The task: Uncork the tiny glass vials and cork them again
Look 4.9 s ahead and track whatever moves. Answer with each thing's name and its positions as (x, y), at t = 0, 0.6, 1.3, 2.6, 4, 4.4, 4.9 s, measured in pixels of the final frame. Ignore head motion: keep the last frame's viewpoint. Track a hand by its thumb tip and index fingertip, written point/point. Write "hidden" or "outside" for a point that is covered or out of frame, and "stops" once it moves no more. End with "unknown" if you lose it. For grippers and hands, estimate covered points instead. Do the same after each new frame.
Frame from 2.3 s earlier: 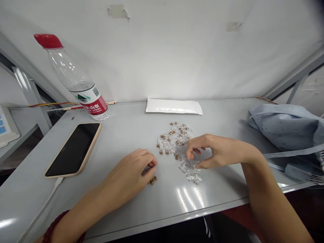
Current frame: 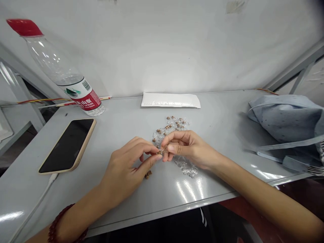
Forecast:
tiny glass vial: (164, 151) (164, 157) (175, 139) hidden hidden hidden hidden
tiny glass vial: hidden hidden hidden (187, 149) (163, 155) (165, 158) (167, 163)
left hand: (158, 153)/(158, 156) (159, 155)/(155, 162) (147, 155)/(150, 152) (150, 162)/(150, 168) (161, 157)/(159, 160) (164, 161)/(158, 164) (169, 164)/(158, 166)
right hand: (167, 148)/(162, 147) (166, 154)/(164, 154) (179, 139)/(177, 142) (190, 148)/(192, 154) (166, 155)/(158, 158) (166, 159)/(161, 164) (169, 160)/(160, 168)

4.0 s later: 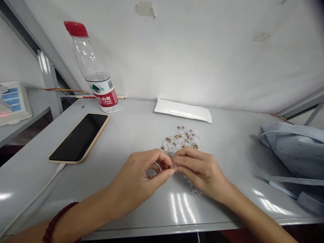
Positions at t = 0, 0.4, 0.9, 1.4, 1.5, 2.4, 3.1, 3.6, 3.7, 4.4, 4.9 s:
tiny glass vial: (174, 166) (176, 170) (177, 175) (185, 147) (187, 147) hidden hidden hidden hidden hidden hidden
tiny glass vial: hidden hidden hidden hidden hidden (188, 182) (176, 171) (178, 175) (179, 174) (176, 175) (173, 175)
tiny brown cork: hidden hidden hidden hidden hidden hidden (171, 171) (177, 174) (177, 173) hidden hidden
left hand: (172, 168)/(170, 170) (175, 172)/(168, 174) (180, 177)/(167, 176) (164, 165)/(166, 169) (161, 182)/(164, 178) (156, 179)/(156, 188) (169, 170)/(170, 176) (174, 173)/(178, 179) (177, 176)/(179, 176) (171, 172)/(175, 175) (170, 171)/(174, 175)
right hand: (177, 166)/(168, 168) (176, 170)/(171, 174) (180, 172)/(170, 179) (189, 149)/(183, 146) (191, 149)/(185, 142) (190, 187)/(186, 186) (178, 175)/(177, 172) (180, 176)/(183, 176) (181, 176)/(183, 176) (176, 176)/(178, 176) (181, 189)/(181, 182)

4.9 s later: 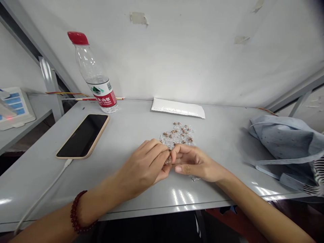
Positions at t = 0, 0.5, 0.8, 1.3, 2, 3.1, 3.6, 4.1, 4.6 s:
tiny glass vial: (170, 161) (172, 160) (176, 143) (174, 143) hidden hidden hidden hidden hidden
tiny glass vial: hidden hidden hidden hidden (184, 163) (174, 164) (176, 165) (172, 166) (178, 143)
tiny brown cork: hidden hidden hidden hidden (150, 164) (171, 157) (174, 156) (172, 159) hidden
left hand: (168, 159)/(171, 162) (172, 160)/(173, 161) (159, 152)/(165, 151) (141, 174)/(154, 168) (147, 165)/(151, 170) (169, 157)/(172, 162) (169, 157)/(176, 159) (167, 156)/(178, 161) (143, 170)/(146, 167)
right hand: (177, 171)/(176, 166) (174, 163)/(176, 163) (177, 146)/(183, 143) (181, 145)/(173, 144) (186, 165)/(183, 162) (171, 164)/(172, 164) (173, 163)/(173, 162) (171, 165)/(173, 164) (183, 145)/(181, 146)

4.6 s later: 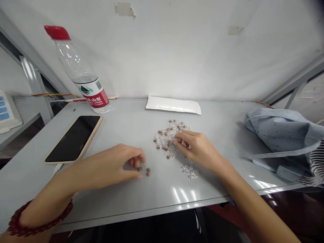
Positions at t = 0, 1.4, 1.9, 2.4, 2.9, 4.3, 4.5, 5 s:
tiny glass vial: hidden (170, 156) (168, 164) (175, 144) (171, 146) hidden hidden hidden
tiny brown cork: (140, 169) (166, 161) (166, 166) hidden hidden hidden hidden hidden
left hand: (137, 170)/(141, 168) (167, 163)/(164, 166) (165, 165)/(159, 173) (157, 146)/(150, 154) (158, 151)/(157, 156) (163, 160)/(161, 155) (162, 160)/(159, 157) (161, 160)/(159, 158)
right hand: (178, 142)/(176, 144) (171, 154)/(172, 152) (166, 165)/(168, 164) (177, 146)/(178, 147) (177, 147)/(171, 147) (169, 151)/(163, 155) (172, 151)/(162, 156) (174, 151)/(162, 155)

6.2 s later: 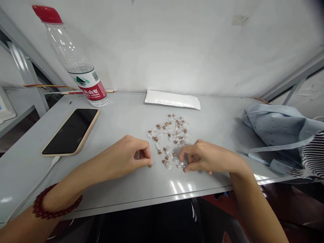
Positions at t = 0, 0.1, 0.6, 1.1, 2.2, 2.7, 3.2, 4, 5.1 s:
tiny glass vial: (182, 165) (181, 165) (170, 167) (169, 171) (171, 162) (178, 133) hidden hidden hidden
tiny brown cork: (150, 165) (151, 166) (167, 167) hidden (170, 156) hidden hidden hidden hidden
tiny corked glass vial: hidden hidden hidden hidden hidden hidden hidden (185, 124) (166, 139)
left hand: (150, 160)/(149, 164) (153, 161)/(151, 164) (168, 169)/(163, 171) (172, 176)/(165, 178) (169, 159)/(164, 162) (152, 168)/(149, 165) (156, 163)/(150, 168) (171, 178)/(164, 177) (169, 153)/(158, 154)
right hand: (186, 171)/(182, 165) (186, 172)/(182, 167) (175, 176)/(171, 168) (171, 174)/(166, 176) (174, 161)/(173, 164) (181, 132)/(179, 137) (197, 120)/(191, 122) (189, 123)/(186, 124) (172, 142)/(170, 135)

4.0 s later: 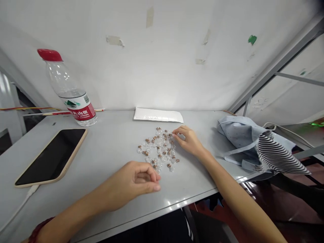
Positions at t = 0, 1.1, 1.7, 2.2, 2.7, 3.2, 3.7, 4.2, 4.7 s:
tiny corked glass vial: (173, 136) (156, 150) (158, 174) (157, 172) hidden hidden hidden hidden hidden
tiny corked glass vial: hidden hidden hidden hidden (172, 135) (169, 135) (170, 134) (152, 157) hidden
left hand: (162, 186)/(156, 187) (159, 164)/(150, 165) (169, 188)/(147, 180) (159, 172)/(148, 182) (156, 172)/(148, 185) (159, 193)/(162, 198) (156, 170)/(160, 175) (150, 158)/(153, 160) (146, 157)/(147, 158)
right hand: (175, 134)/(173, 135) (161, 153)/(159, 147) (160, 174)/(157, 168) (165, 154)/(162, 157) (175, 135)/(173, 134) (172, 137)/(168, 137) (173, 135)/(173, 134) (153, 158)/(151, 147) (175, 127)/(171, 124)

